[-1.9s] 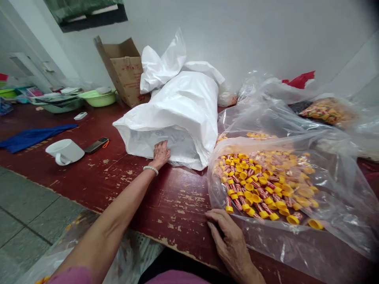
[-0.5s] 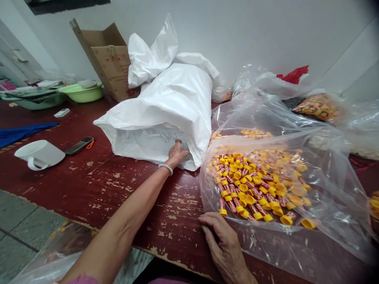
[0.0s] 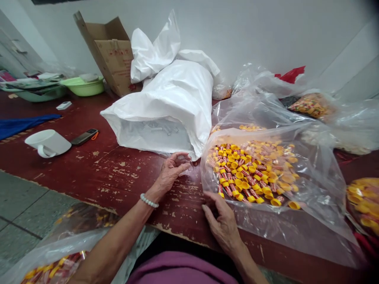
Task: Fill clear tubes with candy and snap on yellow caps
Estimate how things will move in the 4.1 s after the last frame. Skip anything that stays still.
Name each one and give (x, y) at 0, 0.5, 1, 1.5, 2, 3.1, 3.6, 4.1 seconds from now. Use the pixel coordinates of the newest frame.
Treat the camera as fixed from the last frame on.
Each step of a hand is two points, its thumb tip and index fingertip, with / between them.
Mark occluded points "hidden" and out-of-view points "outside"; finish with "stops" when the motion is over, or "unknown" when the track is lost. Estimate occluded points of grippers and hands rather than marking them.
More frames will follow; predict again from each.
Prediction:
bunch of clear plastic tubes: (184, 160) (191, 199) (183, 220) (189, 230) (203, 224) (194, 214) (202, 220) hidden
red candy with yellow cap: hidden hidden hidden (237, 192) (220, 212) (200, 208) (204, 218) hidden
red candy with yellow cap: hidden hidden hidden hidden hidden (221, 191) (215, 224) hidden
left hand: (190, 165)/(187, 155) (194, 202)/(195, 193) (180, 227)/(180, 213) (196, 233)/(201, 220) (216, 236)/(215, 222) (208, 220)/(202, 214) (214, 225)/(214, 224) unknown
right hand: (206, 205)/(204, 194) (206, 206)/(208, 188) (186, 230)/(188, 206) (236, 197)/(235, 191) (225, 212)/(224, 202) (218, 193)/(219, 188) (215, 228)/(202, 218) (199, 207)/(197, 190)

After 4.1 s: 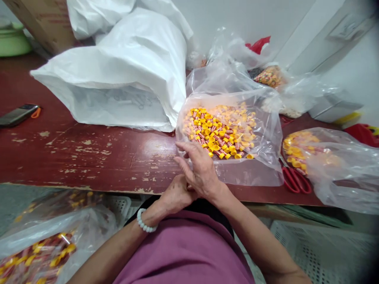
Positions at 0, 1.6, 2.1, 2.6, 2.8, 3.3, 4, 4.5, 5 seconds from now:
bunch of clear plastic tubes: hidden hidden hidden hidden hidden hidden hidden (157, 136) (153, 145)

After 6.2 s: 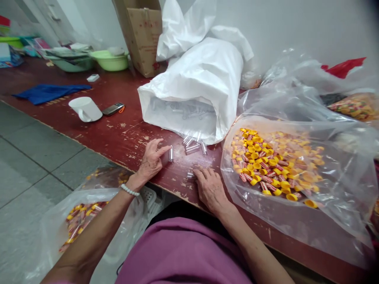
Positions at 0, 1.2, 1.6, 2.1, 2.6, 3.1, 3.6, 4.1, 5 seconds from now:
bunch of clear plastic tubes: (172, 155) (185, 161) (192, 165) (194, 168) (197, 169) (207, 183) (204, 182) (210, 183) (217, 193)
red candy with yellow cap: hidden hidden hidden hidden (247, 175) (236, 186) (219, 187) (223, 184) (222, 189)
red candy with yellow cap: hidden hidden hidden hidden hidden hidden hidden (264, 187) (231, 198)
left hand: (157, 157)/(171, 148) (185, 159)/(191, 160) (190, 173)/(194, 164) (204, 180)/(203, 167) (209, 175)/(207, 169) (223, 197)/(221, 187) (222, 196)/(217, 189) (227, 195)/(220, 186) (232, 206)/(226, 198)
right hand: (200, 180)/(194, 170) (190, 160)/(184, 153) (202, 167)/(198, 152) (193, 173)/(203, 152) (252, 180)/(251, 177) (239, 189)/(230, 180) (237, 203)/(222, 186) (267, 189)/(267, 187) (241, 202)/(228, 190)

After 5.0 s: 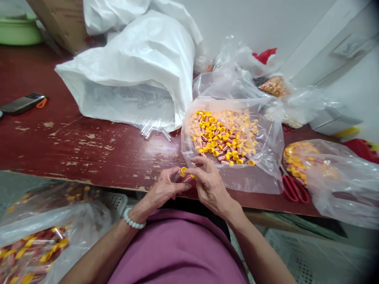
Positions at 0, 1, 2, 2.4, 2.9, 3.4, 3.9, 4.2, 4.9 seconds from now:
bunch of clear plastic tubes: (179, 177) (181, 178) (140, 195) (8, 270) hidden hidden hidden hidden hidden
bunch of clear plastic tubes: (154, 132) (154, 132) (154, 132) (154, 132) (154, 132) (154, 132) (158, 141) (154, 151) (160, 160)
red candy with yellow cap: (183, 172) (185, 172) (133, 192) hidden hidden hidden hidden hidden hidden
red candy with yellow cap: (190, 177) (187, 176) (142, 188) hidden hidden hidden hidden hidden hidden
left hand: (192, 184)/(188, 179) (196, 185)/(191, 182) (152, 202)/(152, 197) (29, 247)/(28, 252) (46, 222)/(26, 222) (150, 133)/(147, 128) (149, 140)/(145, 141) (149, 156)/(143, 154) (169, 167)/(168, 158)
right hand: (199, 178)/(186, 171) (201, 175)/(187, 163) (148, 209)/(143, 176) (159, 183)/(154, 171) (162, 179)/(156, 174) (167, 148)/(165, 135) (170, 145)/(165, 139) (163, 154)/(160, 146) (205, 153)/(201, 151)

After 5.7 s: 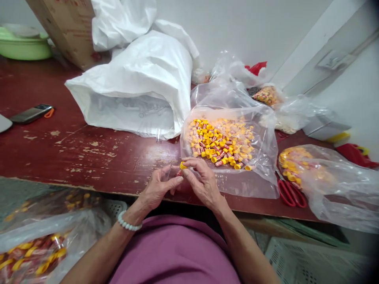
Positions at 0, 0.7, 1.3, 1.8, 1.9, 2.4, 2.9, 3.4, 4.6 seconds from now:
bunch of clear plastic tubes: (172, 174) (170, 174) (179, 180) (173, 176) (170, 176) (166, 175) (173, 178) (172, 179) (168, 183)
red candy with yellow cap: (182, 167) (181, 170) (189, 174) (178, 170) (175, 169) (172, 168) (178, 172) (178, 173) hidden
red candy with yellow cap: hidden (220, 162) (191, 180) (184, 174) (181, 172) (178, 172) (182, 176) (182, 177) hidden
red candy with yellow cap: hidden hidden hidden hidden hidden hidden (189, 164) (187, 162) (164, 174)
left hand: (184, 178)/(184, 172) (184, 177)/(183, 174) (193, 185)/(189, 184) (186, 181)/(182, 180) (184, 179)/(180, 179) (181, 179)/(179, 178) (184, 183)/(183, 179) (185, 183)/(183, 181) (180, 188)/(181, 179)
right hand: (186, 171)/(184, 167) (224, 164)/(219, 161) (199, 174)/(192, 163) (208, 165)/(198, 159) (213, 159)/(206, 152) (202, 150)/(202, 145) (185, 165)/(185, 156) (185, 161)/(186, 154) (164, 198)/(163, 165)

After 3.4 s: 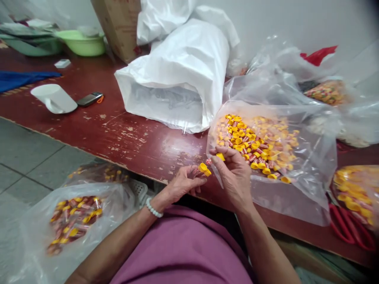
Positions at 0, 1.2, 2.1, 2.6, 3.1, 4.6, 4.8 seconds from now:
clear plastic bag of filled tubes: (74, 225) (74, 225) (74, 225) (74, 225) (74, 225) (39, 212) (49, 209)
bunch of clear plastic tubes: (195, 173) (191, 176) (188, 183) hidden hidden hidden hidden
red candy with yellow cap: (216, 159) (189, 166) (185, 174) hidden hidden hidden hidden
left hand: (210, 180)/(207, 178) (204, 184)/(206, 175) (196, 184)/(200, 177) (80, 205)/(79, 208) (106, 244)/(93, 225) (72, 217)/(74, 216) (77, 217)/(75, 218)
right hand: (214, 158)/(215, 150) (186, 190)/(189, 157) (176, 198)/(181, 171) (190, 176)/(191, 164) (188, 178)/(191, 166) (180, 173)/(182, 167) (179, 172)/(181, 167)

